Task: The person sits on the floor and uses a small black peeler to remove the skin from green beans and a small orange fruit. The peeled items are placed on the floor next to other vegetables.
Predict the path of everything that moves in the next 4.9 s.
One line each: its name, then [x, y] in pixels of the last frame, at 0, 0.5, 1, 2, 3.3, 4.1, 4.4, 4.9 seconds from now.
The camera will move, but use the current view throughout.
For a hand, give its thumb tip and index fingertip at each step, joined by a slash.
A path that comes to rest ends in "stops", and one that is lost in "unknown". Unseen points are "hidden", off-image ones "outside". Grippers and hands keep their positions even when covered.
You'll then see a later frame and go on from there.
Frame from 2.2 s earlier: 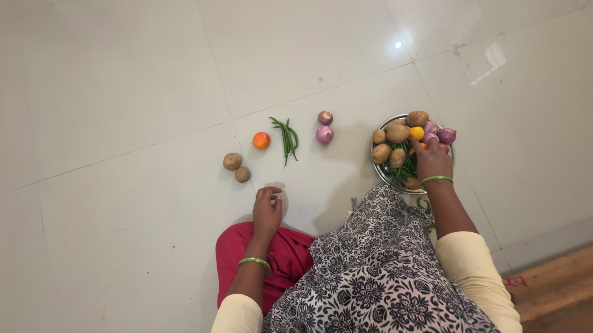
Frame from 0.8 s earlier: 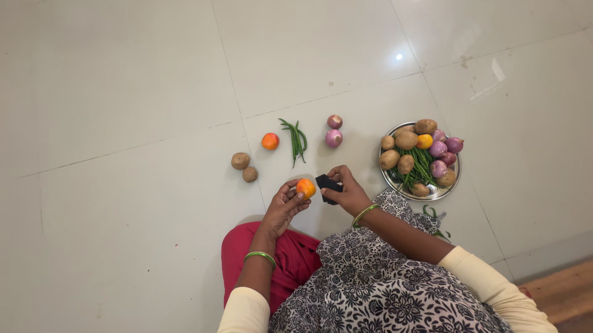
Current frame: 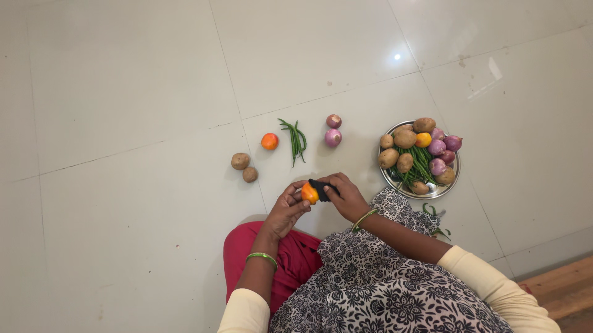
right hand: [325, 188]/[319, 181] [319, 199]/[313, 192] [327, 187]/[321, 185] [326, 190]/[321, 186] [325, 192]/[322, 186] [328, 191]/[323, 188] [325, 196]/[321, 194] [327, 188]/[323, 184]

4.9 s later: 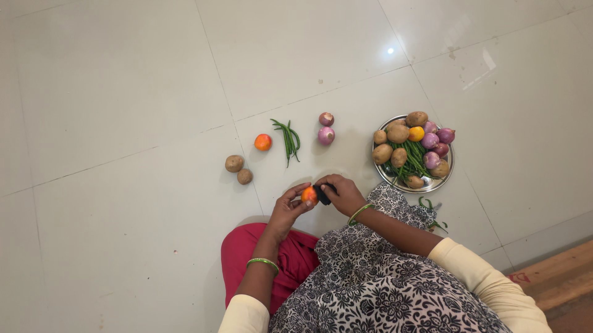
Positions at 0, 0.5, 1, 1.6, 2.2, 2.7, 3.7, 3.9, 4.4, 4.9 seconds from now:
orange-yellow tomato: [309, 195] [310, 195] [311, 195] [310, 194] [309, 193] [305, 200] [304, 191] [302, 191] [315, 208] [308, 196]
small black peeler pad: [322, 193] [310, 199] [322, 191] [308, 197] [322, 192] [310, 199] [317, 191] [312, 193] [310, 200] [318, 193]
left hand: [311, 203]/[309, 184] [313, 208]/[309, 189] [312, 207]/[309, 185] [313, 208]/[311, 185] [310, 205]/[306, 184] [314, 208]/[311, 188] [303, 195]/[301, 183] [304, 197]/[304, 183] [309, 207]/[308, 186] [306, 200]/[302, 195]
right hand: [323, 187]/[319, 183] [314, 201]/[310, 194] [324, 185]/[318, 184] [315, 202]/[306, 196] [322, 187]/[316, 185] [317, 202]/[307, 197] [319, 192]/[313, 182] [316, 197]/[308, 183] [315, 198]/[307, 194] [311, 206]/[311, 187]

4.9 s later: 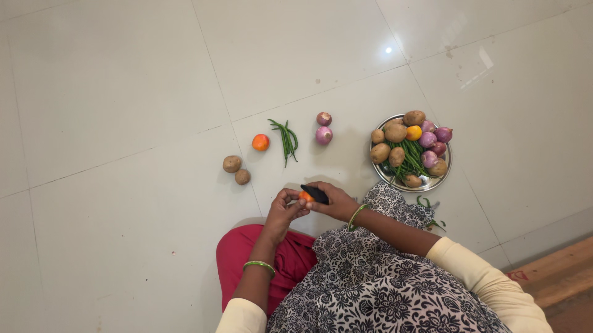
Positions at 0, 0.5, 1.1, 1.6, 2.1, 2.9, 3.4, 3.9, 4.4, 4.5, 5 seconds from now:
small black peeler pad: [316, 193] [324, 184] [323, 189] [323, 190] [323, 192] [323, 193] [326, 186] [311, 201] [317, 197] [316, 196] [313, 192]
left hand: [304, 200]/[301, 195] [324, 248]/[321, 247] [349, 279]/[353, 273] [349, 277]/[353, 272] [344, 274]/[347, 269] [345, 257]/[347, 253] [297, 197]/[304, 195] [307, 203]/[308, 191] [307, 203]/[304, 189] [305, 201]/[302, 188] [315, 211]/[312, 192]
right hand: [309, 206]/[309, 187] [312, 198]/[313, 182] [311, 204]/[312, 187] [312, 205]/[313, 187] [312, 208]/[313, 189] [312, 208]/[313, 190] [315, 201]/[318, 178] [312, 215]/[304, 191] [313, 215]/[310, 184] [311, 212]/[309, 182] [319, 196]/[312, 188]

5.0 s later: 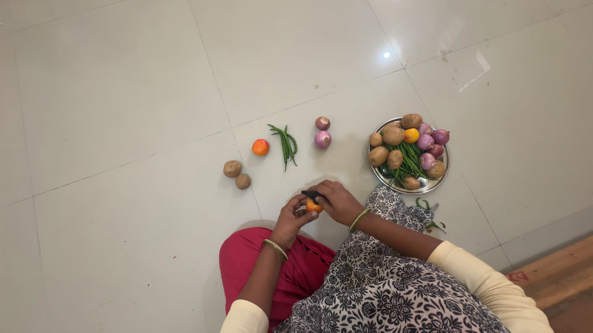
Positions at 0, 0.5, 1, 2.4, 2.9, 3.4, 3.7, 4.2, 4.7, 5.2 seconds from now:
orange-yellow tomato: [313, 205] [312, 201] hidden [315, 210] [304, 197] [307, 199] [313, 208] [314, 202] stops
small black peeler pad: [312, 195] [325, 198] [310, 204] [315, 200] [322, 203] [319, 202] [320, 200] [327, 196] [320, 200] [327, 195]
left hand: [315, 214]/[312, 195] [313, 210]/[308, 191] [315, 213]/[310, 192] [320, 218]/[316, 200] [308, 206]/[299, 190] [313, 212]/[307, 191] [318, 217]/[314, 196] [315, 214]/[309, 192] stops
right hand: [318, 199]/[311, 191] [322, 193]/[320, 192] [314, 211]/[313, 200] [316, 203]/[315, 197] [319, 197]/[321, 196] [315, 211]/[314, 201] [317, 205]/[315, 198] [323, 192]/[325, 191] [316, 206]/[315, 198] [321, 194]/[322, 188]

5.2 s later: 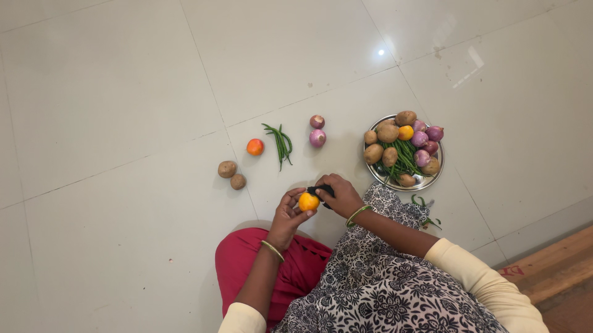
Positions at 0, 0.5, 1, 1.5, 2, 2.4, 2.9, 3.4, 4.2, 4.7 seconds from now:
orange-yellow tomato: [309, 202] [304, 201] [309, 201] [302, 201] [309, 203] [297, 197] [302, 198] [312, 203] stops
left hand: [312, 212]/[305, 191] [312, 211]/[303, 189] [313, 214]/[305, 189] [310, 209]/[301, 193] [314, 210]/[306, 196] [303, 202]/[299, 188] [310, 205]/[305, 190] [315, 211]/[312, 192] stops
right hand: [318, 193]/[319, 187] [314, 202]/[314, 194] [319, 194]/[320, 188] [313, 206]/[314, 198] [319, 195]/[319, 188] [314, 203]/[314, 196] [315, 199]/[313, 192] [319, 191]/[318, 186] stops

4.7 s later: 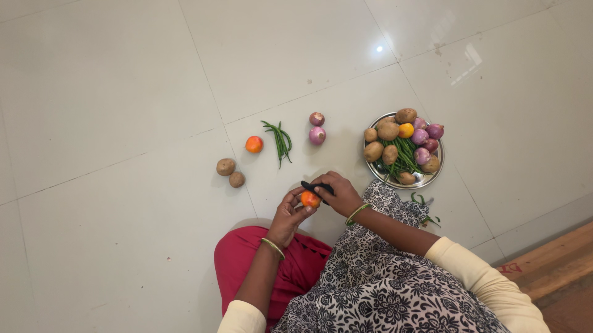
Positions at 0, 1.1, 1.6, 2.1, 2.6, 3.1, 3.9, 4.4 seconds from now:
small black peeler pad: [317, 189] [321, 190] [304, 195] [310, 190] [312, 188] [300, 198] [312, 191] [306, 196]
right hand: [317, 190]/[314, 185] [319, 188]/[316, 185] [312, 205]/[301, 197] [315, 192]/[305, 186] [318, 191]/[308, 181] [314, 208]/[299, 200] [317, 194]/[306, 182] [321, 211]/[298, 202]

